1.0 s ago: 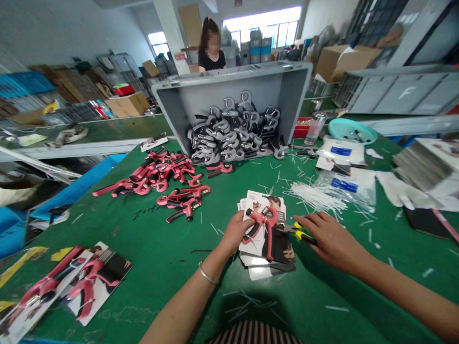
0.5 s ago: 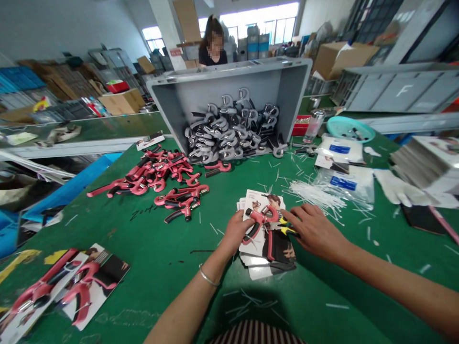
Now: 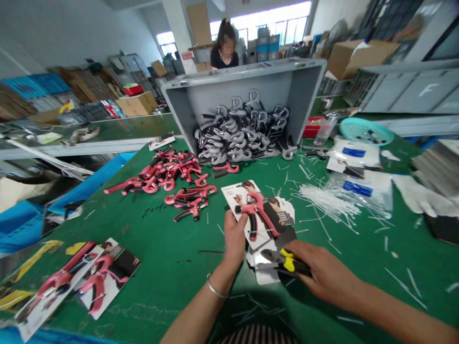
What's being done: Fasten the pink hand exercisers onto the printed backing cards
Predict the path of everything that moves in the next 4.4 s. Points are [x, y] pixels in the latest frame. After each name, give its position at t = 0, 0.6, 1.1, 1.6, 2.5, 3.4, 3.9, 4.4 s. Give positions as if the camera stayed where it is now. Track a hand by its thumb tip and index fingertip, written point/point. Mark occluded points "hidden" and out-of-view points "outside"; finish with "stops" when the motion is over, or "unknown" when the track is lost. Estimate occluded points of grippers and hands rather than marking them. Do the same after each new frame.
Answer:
pink hand exerciser on printed card: [252, 212] [235, 207] [150, 239] [62, 272] stops
yellow and black cutting pliers: [285, 261] [270, 244] [291, 267] [313, 292] stops
printed backing card: hidden [274, 233] [274, 233] [274, 233] [278, 228] [257, 222] [251, 228] [243, 233]
white cable tie: hidden hidden hidden hidden hidden [276, 236] [261, 234] [256, 214]
left hand: [247, 213]/[243, 209] [230, 215]/[225, 208] unknown
right hand: [294, 264]/[281, 251] [266, 251]/[264, 239] unknown

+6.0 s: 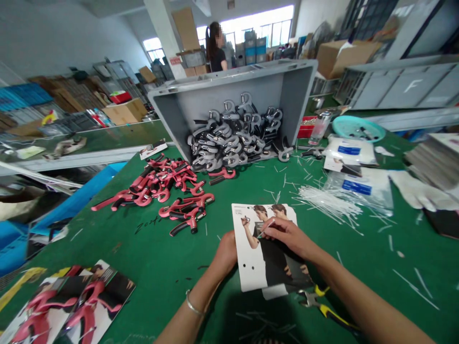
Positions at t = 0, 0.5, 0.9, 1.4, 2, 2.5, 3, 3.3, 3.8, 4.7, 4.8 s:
printed backing card: [258, 247] [260, 241] [257, 238] [260, 237] [249, 236] [253, 238] [250, 244] [266, 255] [270, 266] [277, 277] [275, 273]
white cable tie: [268, 226] [264, 225] [261, 226] [263, 226] [257, 232] [281, 231] hidden hidden hidden hidden hidden
white cable tie: hidden hidden hidden hidden hidden hidden [321, 207] [318, 220] [285, 238] [272, 221] [267, 223]
left hand: [252, 243]/[254, 241] [245, 259]/[257, 252] [248, 244]/[255, 243] [250, 247]/[257, 246] [241, 234]/[239, 223] [241, 242]/[241, 234] [237, 246]/[236, 236] [245, 244]/[245, 237] [248, 240]/[254, 238] [257, 249]/[255, 242] [251, 253]/[252, 252]
right hand: [266, 229]/[263, 233] [264, 226]/[262, 227] [260, 229]/[259, 230] [261, 227]/[260, 229] [255, 239]/[251, 238] [291, 229]/[285, 228] [322, 207]/[322, 209] [319, 213]/[318, 218] [267, 236]/[265, 234] [262, 234]/[262, 236] [261, 233]/[262, 235]

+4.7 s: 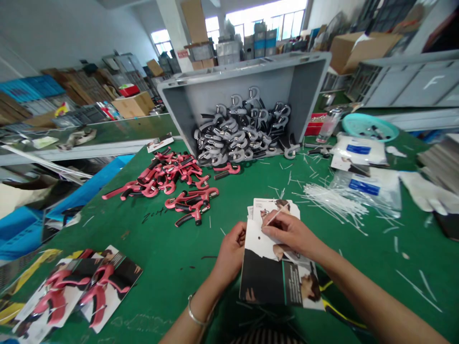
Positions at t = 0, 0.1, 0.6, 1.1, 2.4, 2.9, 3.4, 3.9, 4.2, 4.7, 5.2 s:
printed backing card: [278, 269] [276, 265] [277, 269] [276, 269] [266, 261] [271, 240] stops
pink hand exerciser: [194, 213] [194, 213] [194, 213] [194, 213] [194, 213] [194, 213] [193, 209] [259, 230] [265, 230] [267, 235] [268, 237]
white cable tie: [275, 216] [271, 218] [260, 219] [254, 236] [243, 234] [264, 256] hidden hidden hidden hidden hidden
left hand: [260, 242]/[258, 235] [254, 245]/[254, 245] [245, 246]/[252, 246] [248, 244]/[246, 231] [243, 236]/[242, 234] [250, 254]/[244, 253] [195, 217]/[198, 214] [251, 230]/[255, 222] [254, 227]/[253, 221] [266, 223]/[270, 222] [268, 230]/[270, 231]
right hand: [265, 228]/[266, 230] [265, 226]/[265, 228] [255, 228]/[258, 230] [255, 246]/[252, 235] [253, 249]/[252, 251] [281, 231]/[274, 228] [275, 231]/[268, 229] [268, 240]/[279, 239] [273, 231]/[282, 238] [270, 242]/[267, 245] [272, 239]/[268, 243]

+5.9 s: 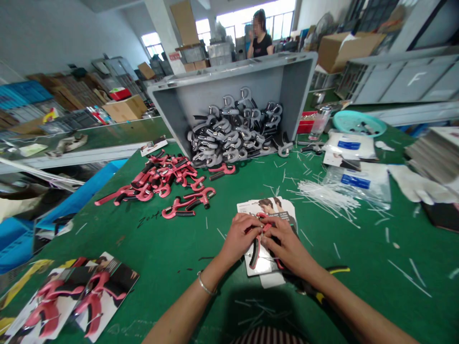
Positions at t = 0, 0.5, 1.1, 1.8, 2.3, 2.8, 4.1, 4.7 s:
left hand: [263, 228]/[265, 230] [259, 218]/[260, 220] [263, 245]/[266, 250] [250, 262]/[249, 258] [253, 257]/[256, 260] [255, 259]/[258, 263] [256, 263]/[256, 267] [249, 259]/[250, 250]
right hand: [264, 238]/[262, 241] [262, 224]/[259, 222] [263, 226]/[257, 215] [263, 263]/[259, 263] [261, 252]/[261, 256] [264, 258]/[263, 261] [260, 262]/[258, 263] [261, 252]/[260, 258]

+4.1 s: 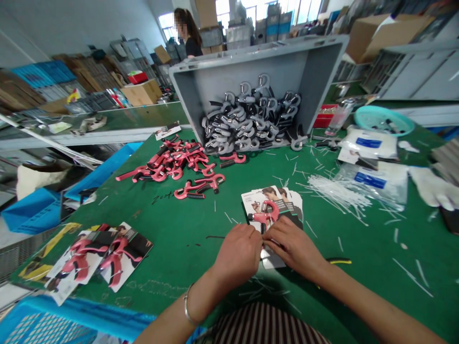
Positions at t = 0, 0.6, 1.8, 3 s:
yellow and black cutting pliers: [327, 267] [327, 267] hidden [288, 220]
left hand: [262, 243]/[261, 246] [255, 239]/[256, 232] [260, 224]/[261, 216] [256, 223]/[257, 218]

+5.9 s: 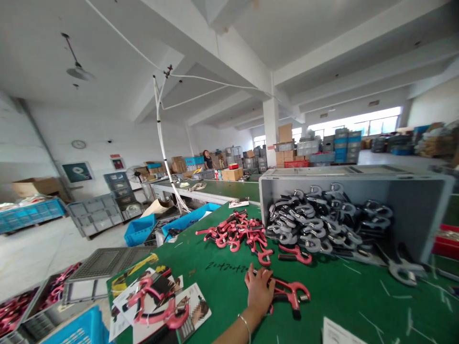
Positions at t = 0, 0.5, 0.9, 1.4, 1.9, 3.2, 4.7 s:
printed backing card: [344, 334] [344, 334] [344, 334] [344, 334] outside outside outside
pink hand exerciser: [287, 290] [304, 308] [298, 307] [297, 307] [283, 297] stops
left hand: [273, 280]/[274, 271] [275, 296]/[269, 279] [277, 310]/[265, 292] [276, 299]/[271, 286] outside outside outside

